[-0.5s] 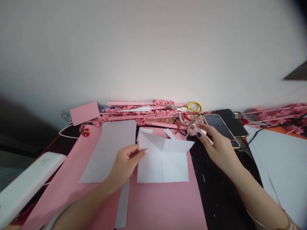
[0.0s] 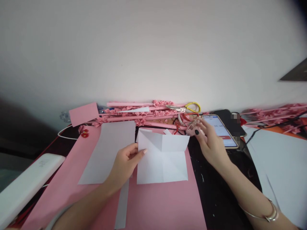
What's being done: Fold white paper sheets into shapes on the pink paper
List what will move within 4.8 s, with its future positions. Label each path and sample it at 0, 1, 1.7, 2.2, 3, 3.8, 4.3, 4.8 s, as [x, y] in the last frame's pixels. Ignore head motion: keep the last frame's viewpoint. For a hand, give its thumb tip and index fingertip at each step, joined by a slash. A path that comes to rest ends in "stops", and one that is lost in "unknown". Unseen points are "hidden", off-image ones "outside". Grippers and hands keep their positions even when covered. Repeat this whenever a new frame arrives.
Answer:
creased white paper sheet: [162, 158] [162, 154] [160, 155] [160, 161] [161, 160] [172, 160] [170, 172] [170, 177]
left hand: [145, 150]/[143, 155] [151, 157]/[149, 146] [144, 155]/[150, 156] [151, 166]/[160, 168] [150, 163]/[159, 166] [143, 151]/[149, 139] [146, 162]/[156, 154] [149, 164]/[159, 161]
right hand: [198, 133]/[200, 120] [176, 155]/[176, 145] [177, 157]/[171, 157] [169, 167]/[161, 167] [173, 166]/[163, 163] [184, 151]/[178, 151] [178, 160]/[173, 163] [177, 164]/[174, 169]

